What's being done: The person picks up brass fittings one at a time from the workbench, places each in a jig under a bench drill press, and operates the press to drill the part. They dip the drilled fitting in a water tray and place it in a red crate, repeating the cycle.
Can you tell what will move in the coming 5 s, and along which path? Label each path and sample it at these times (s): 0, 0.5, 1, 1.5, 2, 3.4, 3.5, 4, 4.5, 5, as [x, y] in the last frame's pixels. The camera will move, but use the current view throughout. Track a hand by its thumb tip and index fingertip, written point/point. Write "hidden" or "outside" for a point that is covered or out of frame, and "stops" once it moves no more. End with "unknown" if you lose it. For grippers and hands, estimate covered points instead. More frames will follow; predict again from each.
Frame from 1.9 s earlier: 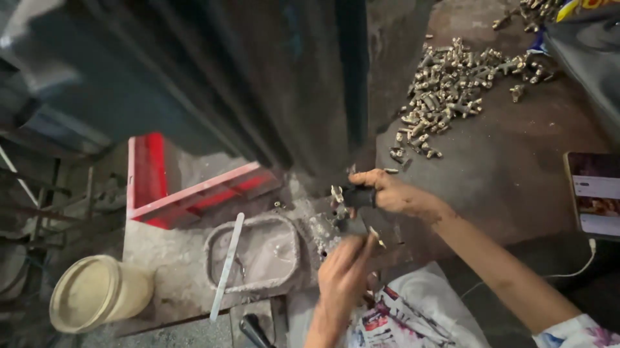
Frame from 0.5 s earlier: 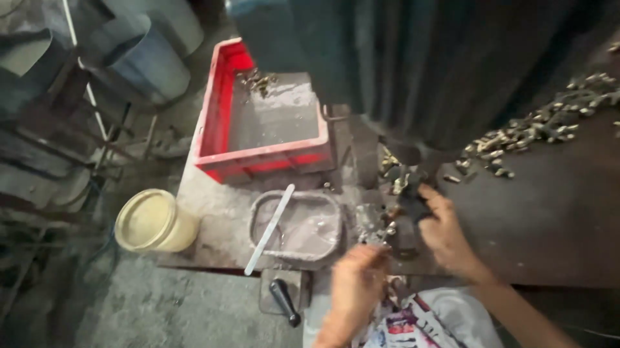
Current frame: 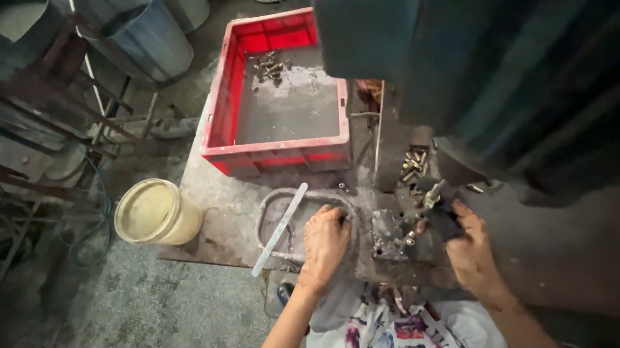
black gripping holder: [444, 218] [439, 224] [439, 224] [434, 221] [436, 222] [413, 248] [424, 239] [429, 222] [434, 214] [419, 211]
brass fitting: [432, 195] [425, 202] [425, 204] [421, 202] [423, 202] [397, 239] [408, 225] hidden hidden hidden
brass fitting: [342, 218] [358, 239] [389, 262] [386, 252] [382, 242] [385, 243] [393, 236] [428, 202] [419, 194] [406, 196]
left hand: [348, 219]/[345, 215] [360, 248]/[360, 239] [395, 271]/[392, 259] [402, 235]/[410, 225] [383, 251]/[377, 233] [397, 254]/[392, 234] [417, 248]/[417, 225] [435, 220]/[438, 200] [467, 278]/[470, 255] [496, 200]/[487, 203]
right hand: [441, 229]/[429, 209] [441, 216]/[424, 217] [442, 238]/[435, 209] [437, 230]/[424, 220] [435, 226]/[422, 211] [431, 250]/[415, 231] [435, 257]/[422, 224] [430, 236]/[424, 213] [441, 228]/[424, 205] [431, 229]/[425, 198]

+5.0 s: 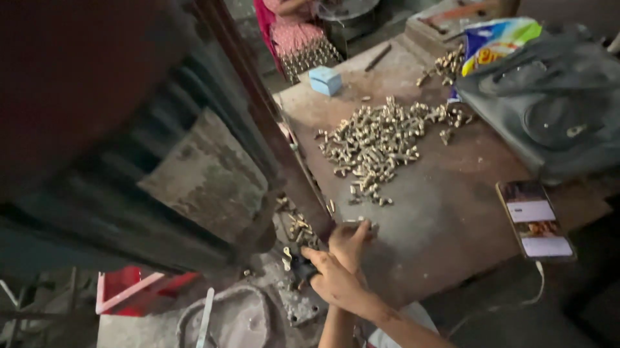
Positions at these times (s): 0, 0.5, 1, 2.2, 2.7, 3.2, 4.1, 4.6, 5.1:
black gripping holder: [303, 266] [305, 253] [308, 252] [304, 265] [308, 257] [307, 264] [308, 263] [310, 266] [325, 282]
brass fitting: [287, 258] [286, 257] [287, 253] [289, 250] [292, 244] [291, 252] [292, 250] [292, 256] [307, 272]
brass fitting: [364, 226] [332, 297] hidden [222, 310] [271, 332] [269, 319] [274, 319] [226, 303] [264, 289]
left hand: [365, 222]/[364, 226] [336, 325]/[323, 292] [328, 280]/[327, 268] [226, 307]/[228, 300] [277, 326]/[274, 324] [278, 327]/[272, 319] [279, 327]/[268, 316] [234, 313]/[213, 293] [274, 291]/[264, 277]
right hand: [318, 276]/[304, 252] [308, 263]/[289, 260] [313, 255]/[296, 236] [303, 270]/[289, 260] [314, 265]/[303, 253] [307, 270]/[296, 266] [313, 271]/[297, 266] [310, 270]/[297, 262] [340, 286]/[321, 269]

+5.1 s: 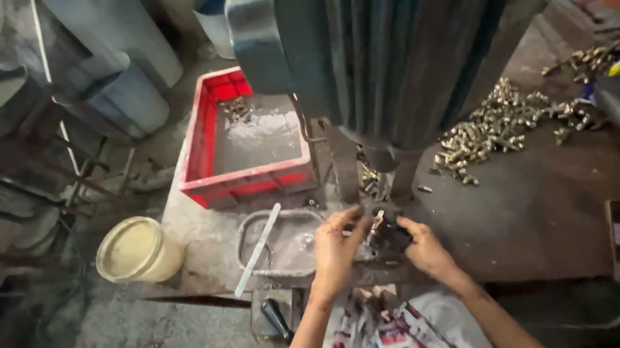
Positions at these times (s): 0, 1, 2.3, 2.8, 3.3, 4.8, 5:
black gripping holder: [393, 235] [392, 211] [400, 196] [392, 197] [389, 199] [386, 206] [388, 206]
brass fitting: [356, 217] [385, 191] [381, 190] [371, 193] [377, 183] [373, 190] [377, 190]
brass fitting: hidden hidden [403, 235] [383, 250] [364, 264] [355, 249] [350, 237]
left hand: [366, 222]/[357, 207] [379, 202]/[376, 193] [395, 258]/[406, 233] [426, 221]/[432, 205] [367, 268]/[369, 256] [361, 256]/[357, 247] [355, 236]/[350, 226]
right hand: [409, 243]/[393, 222] [401, 219]/[401, 200] [400, 205]/[382, 194] [402, 205]/[382, 185] [400, 214]/[398, 190] [391, 219]/[379, 201] [391, 219]/[378, 203]

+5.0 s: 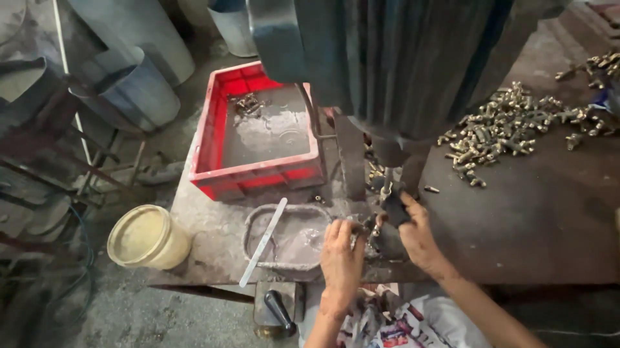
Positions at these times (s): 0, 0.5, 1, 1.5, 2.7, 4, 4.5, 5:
black gripping holder: [395, 208] [395, 209] [394, 209] [394, 221] [395, 205] [395, 204] [397, 200] [397, 207]
brass fitting: [386, 191] [385, 193] [382, 194] [382, 208] hidden hidden hidden hidden
brass fitting: [356, 235] [355, 228] [349, 225] [362, 210] [387, 186] [382, 192] [384, 184] [386, 192]
left hand: [362, 235]/[357, 225] [362, 237]/[356, 223] [358, 231]/[348, 216] [357, 219]/[360, 205] [375, 194]/[376, 180] [430, 216]/[435, 198] [354, 257]/[360, 245] [318, 224]/[317, 216]
right hand: [398, 221]/[386, 204] [401, 220]/[388, 206] [399, 219]/[393, 202] [404, 234]/[387, 213] [407, 219]/[406, 196] [402, 211]/[403, 181] [402, 214]/[393, 199] [399, 218]/[387, 209]

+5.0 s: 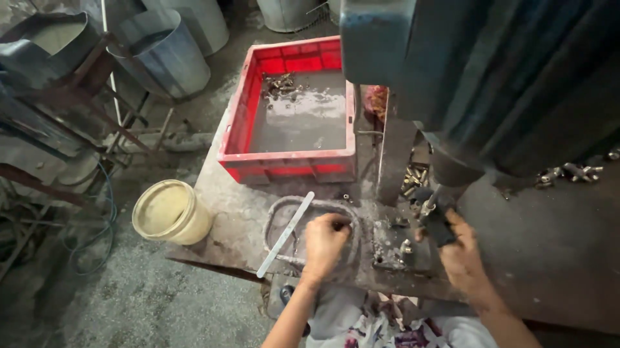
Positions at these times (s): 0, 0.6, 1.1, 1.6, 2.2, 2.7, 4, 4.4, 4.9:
black gripping holder: [438, 224] [435, 218] [435, 219] [433, 218] [435, 220] [428, 273] [418, 219] [431, 207] [447, 212]
brass fitting: [340, 224] [383, 268] [381, 249] [391, 228] [428, 209] [414, 252] [405, 205] [417, 189] [428, 202]
brass fitting: hidden hidden hidden hidden hidden hidden hidden [494, 238] [441, 259]
left hand: [347, 228]/[347, 219] [390, 272]/[387, 266] [391, 256]/[384, 245] [401, 239]/[390, 222] [423, 219]/[417, 210] [415, 269]/[414, 261] [490, 214]/[500, 193] [500, 229]/[487, 221] [429, 280]/[447, 258]
right hand: [438, 237]/[425, 225] [436, 230]/[422, 214] [438, 231]/[424, 216] [438, 236]/[432, 209] [432, 226]/[423, 211] [447, 281]/[427, 253] [429, 233]/[423, 207] [442, 222]/[435, 190] [445, 215]/[430, 206]

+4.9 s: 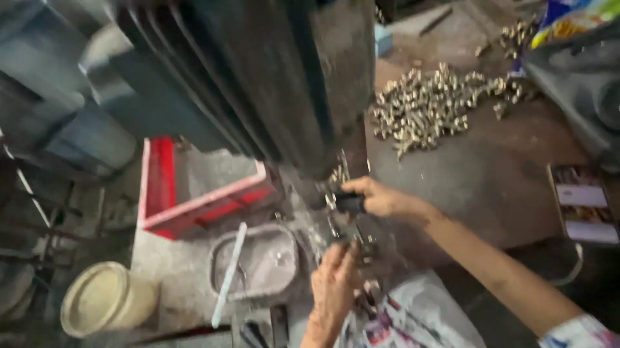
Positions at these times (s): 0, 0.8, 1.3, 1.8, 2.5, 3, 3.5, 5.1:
black gripping holder: [349, 202] [344, 209] [347, 210] [335, 211] [343, 211] [342, 215] stops
brass fitting: [356, 246] [303, 244] [275, 242] [288, 256] [303, 250] [302, 242] [290, 231] [322, 204]
left hand: [355, 268]/[359, 243] [388, 283]/[387, 273] [275, 245]/[275, 241] [293, 265]/[293, 259] [314, 247]/[307, 246] [308, 247]/[303, 243] [296, 243]/[283, 225] [317, 215]/[310, 200]
right hand: [348, 206]/[334, 202] [359, 218]/[350, 193] [355, 218]/[345, 205] [343, 219]/[324, 211] [349, 221]/[336, 209] [345, 221]/[332, 216] [345, 221]/[329, 212] [347, 218]/[333, 202]

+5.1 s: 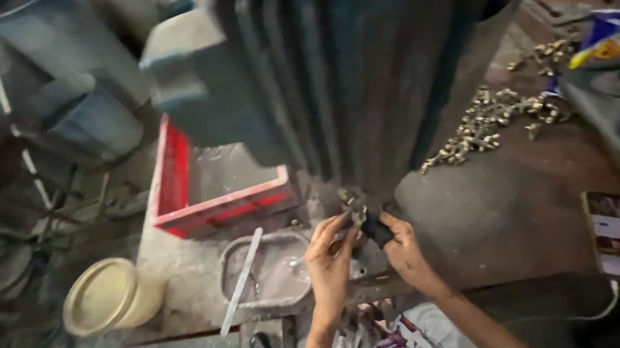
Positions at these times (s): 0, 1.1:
left hand: [358, 229]/[352, 213] [455, 211]/[439, 174]

